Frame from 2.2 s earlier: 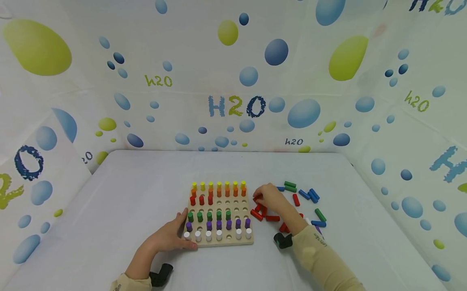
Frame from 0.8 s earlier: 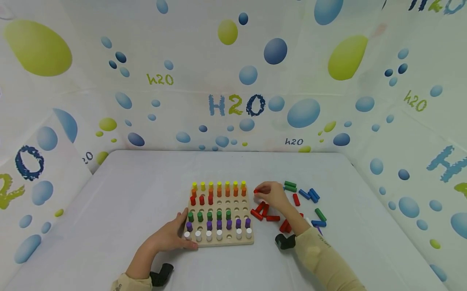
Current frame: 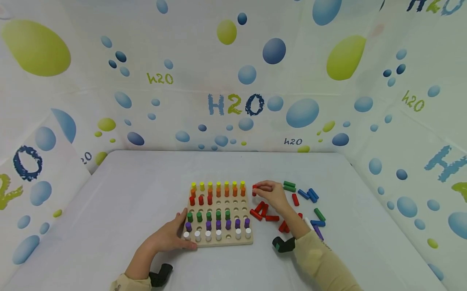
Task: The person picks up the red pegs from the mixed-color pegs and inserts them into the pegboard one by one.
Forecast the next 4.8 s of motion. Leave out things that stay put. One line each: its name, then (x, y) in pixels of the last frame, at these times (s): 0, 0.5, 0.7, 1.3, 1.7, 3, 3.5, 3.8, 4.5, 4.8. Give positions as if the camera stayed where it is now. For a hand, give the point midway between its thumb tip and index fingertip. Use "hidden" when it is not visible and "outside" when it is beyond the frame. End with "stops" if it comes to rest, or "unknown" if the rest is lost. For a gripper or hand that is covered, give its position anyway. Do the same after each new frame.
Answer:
red wooden peg: (255, 191) (246, 190) (242, 190) (226, 193) (220, 193) (218, 198) stops
right hand: (249, 187) (241, 186) (237, 186) (221, 189) (215, 190) (213, 196) (214, 196) (218, 193) (235, 187) (242, 187)

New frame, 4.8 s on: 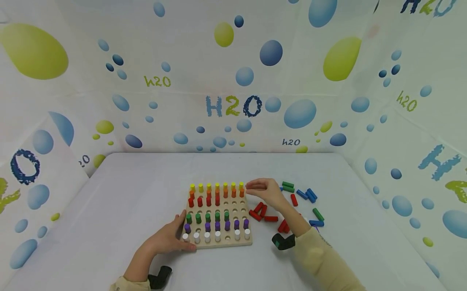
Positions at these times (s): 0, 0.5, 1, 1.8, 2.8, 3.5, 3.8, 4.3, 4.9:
red wooden peg: (258, 208) (258, 208) (258, 208) (257, 208) (257, 205) (257, 198) (256, 196) (247, 195) (233, 196)
right hand: (241, 188) (247, 192) (248, 200) (248, 209) (248, 208) (251, 196) (250, 193) (242, 192) (228, 193)

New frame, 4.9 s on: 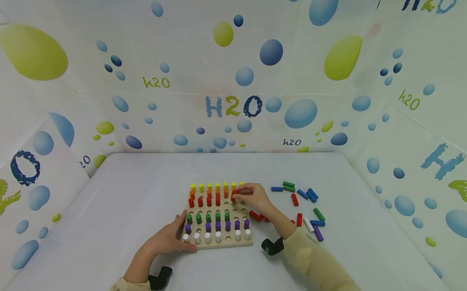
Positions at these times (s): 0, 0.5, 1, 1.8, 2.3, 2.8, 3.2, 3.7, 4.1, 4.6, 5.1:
right hand: (228, 193) (222, 195) (220, 197) (221, 199) (221, 199) (227, 196) (240, 192) (260, 194) (273, 193) (284, 192) (288, 194)

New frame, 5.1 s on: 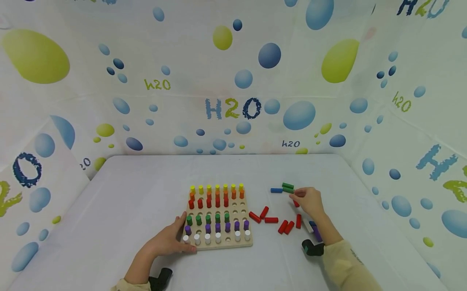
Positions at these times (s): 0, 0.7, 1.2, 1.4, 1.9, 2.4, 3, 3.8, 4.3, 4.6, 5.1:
red wooden peg: (296, 202) (295, 199) (296, 198) (294, 196) (289, 194) (283, 192) (262, 193) (239, 197) (235, 199) stops
right hand: (287, 195) (287, 203) (288, 202) (286, 200) (281, 190) (277, 188) (256, 188) (234, 193) (229, 196) stops

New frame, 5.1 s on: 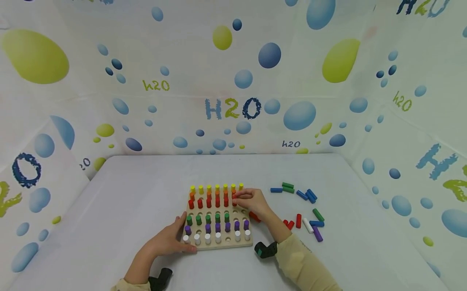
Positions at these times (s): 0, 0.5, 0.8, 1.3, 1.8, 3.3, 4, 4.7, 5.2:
red wooden peg: (255, 217) (255, 217) (255, 217) (255, 217) (253, 218) (257, 208) (259, 200) (246, 199) (243, 200)
right hand: (229, 198) (234, 195) (241, 195) (244, 206) (244, 215) (249, 209) (253, 197) (240, 196) (238, 198)

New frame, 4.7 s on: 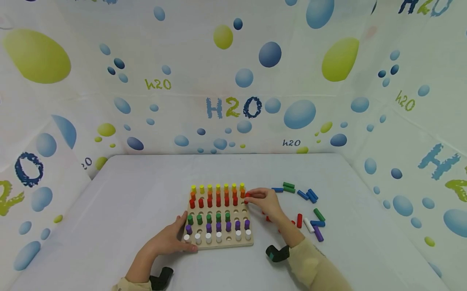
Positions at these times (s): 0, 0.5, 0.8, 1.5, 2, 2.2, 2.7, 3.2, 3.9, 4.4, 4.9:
red wooden peg: (265, 210) (265, 210) (265, 210) (265, 210) (265, 210) (265, 210) (266, 208) (266, 209) (264, 200) (254, 198) (231, 200)
right hand: (241, 196) (239, 197) (238, 198) (244, 194) (259, 192) (260, 194) (258, 209) (258, 213) (255, 202) (249, 195) (226, 197)

